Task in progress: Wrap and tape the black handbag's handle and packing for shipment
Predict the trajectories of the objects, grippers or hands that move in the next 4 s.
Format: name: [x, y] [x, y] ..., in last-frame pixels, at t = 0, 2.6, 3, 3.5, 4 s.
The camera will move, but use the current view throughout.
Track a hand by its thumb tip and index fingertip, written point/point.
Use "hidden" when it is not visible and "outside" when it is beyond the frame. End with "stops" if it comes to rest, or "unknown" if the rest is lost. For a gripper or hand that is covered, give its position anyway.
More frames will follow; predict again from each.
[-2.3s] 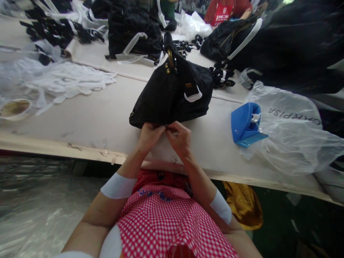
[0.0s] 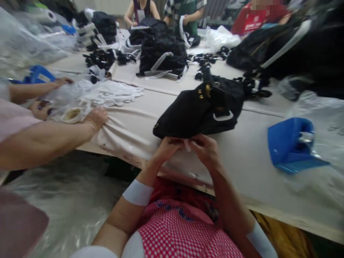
black handbag: [200, 109] hidden [191, 106] [195, 108] [198, 105]
small white wrapping paper: [187, 145] hidden [189, 136] [185, 134] hidden
piece of clear tape: hidden [322, 147] [341, 159] [211, 147] [187, 135]
right hand: [190, 141]/[189, 143] [321, 149]/[329, 152] [333, 160]/outside [220, 149]/[217, 150] [188, 136]/[192, 138]

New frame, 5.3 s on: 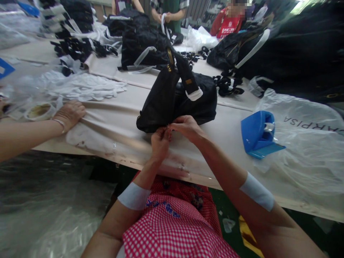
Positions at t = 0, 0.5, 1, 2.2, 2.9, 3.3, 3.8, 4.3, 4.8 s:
small white wrapping paper: hidden hidden hidden [167, 132] [169, 129] [169, 127] [169, 125] [168, 123] [169, 122]
left hand: [172, 128]/[171, 132] [170, 126]/[162, 124] [166, 127]/[168, 126] [169, 126]/[161, 126] [171, 127]/[166, 127] [171, 126]/[168, 127] [169, 126]/[170, 127] [169, 124]/[168, 122] [170, 122]/[169, 125]
right hand: [168, 127]/[169, 129] [168, 124]/[168, 126] [167, 125]/[167, 127] [172, 128]/[175, 126] [173, 126]/[171, 127] [172, 124]/[167, 124] [164, 125]/[162, 121] [172, 123]/[169, 123] [173, 121]/[180, 119]

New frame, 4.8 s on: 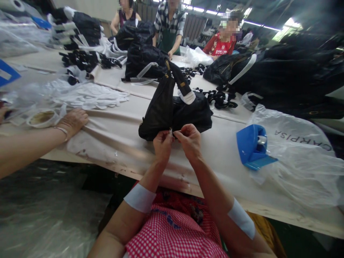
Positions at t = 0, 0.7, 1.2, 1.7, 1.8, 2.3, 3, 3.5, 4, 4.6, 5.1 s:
black handbag: [174, 111] [174, 112] [173, 113] [170, 109] [169, 110] [172, 118] [181, 119] [183, 121] [185, 121] [188, 120] [189, 119]
small white wrapping paper: [171, 133] [168, 138] [168, 132] [164, 128] [164, 129] [170, 136] [172, 136] [173, 141] [173, 141] [175, 145] [176, 145]
left hand: [172, 133]/[171, 135] [169, 136]/[166, 135] [171, 130]/[164, 132] [166, 126]/[163, 127] [166, 126]/[163, 127] [172, 132]/[169, 132] [172, 135]/[173, 134] [179, 144]/[171, 139] [175, 140]/[174, 140] [182, 143]/[175, 146] [180, 143]/[176, 143]
right hand: [175, 132]/[182, 131] [169, 131]/[174, 132] [171, 127]/[170, 126] [165, 114]/[165, 119] [163, 109]/[167, 111] [159, 111]/[161, 99] [175, 107]/[178, 103] [177, 111]/[181, 107] [178, 112]/[180, 109] [176, 121]/[179, 112] [184, 139]/[179, 139]

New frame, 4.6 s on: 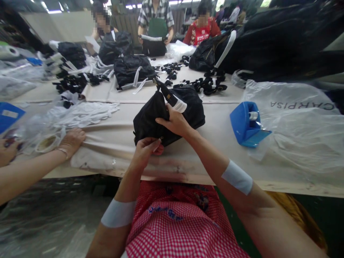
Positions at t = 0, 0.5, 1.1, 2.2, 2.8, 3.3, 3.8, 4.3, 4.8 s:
small white wrapping paper: [160, 142] [161, 141] [161, 143] [163, 139] hidden hidden [172, 129] [169, 132] hidden
left hand: [164, 139]/[162, 143] [164, 139]/[163, 140] [163, 140]/[162, 140] [150, 121]/[142, 118] [148, 122]/[142, 124] [155, 128]/[155, 121] [165, 133]/[169, 134] [162, 134]/[166, 136] [161, 133]/[166, 135]
right hand: [157, 119]/[160, 111] [168, 134]/[163, 135] [166, 135]/[160, 138] [176, 130]/[172, 131] [165, 135]/[165, 140] [179, 127]/[179, 134] [178, 128]/[175, 132] [170, 125]/[170, 124] [165, 126]/[166, 126]

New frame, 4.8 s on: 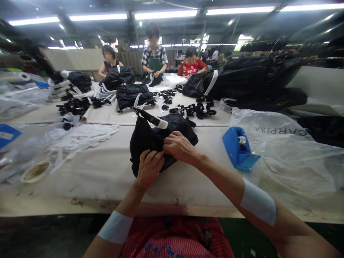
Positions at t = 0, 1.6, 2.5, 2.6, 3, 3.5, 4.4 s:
black handbag: [161, 140] [164, 149] [158, 152] [163, 148] hidden hidden [162, 153]
left hand: [161, 159]/[166, 160] [157, 156]/[162, 151] [159, 153]/[158, 155] [159, 155]/[158, 157] unknown
right hand: [164, 151]/[165, 151] [140, 141]/[143, 145] [169, 146]/[167, 147] [169, 146]/[168, 146] unknown

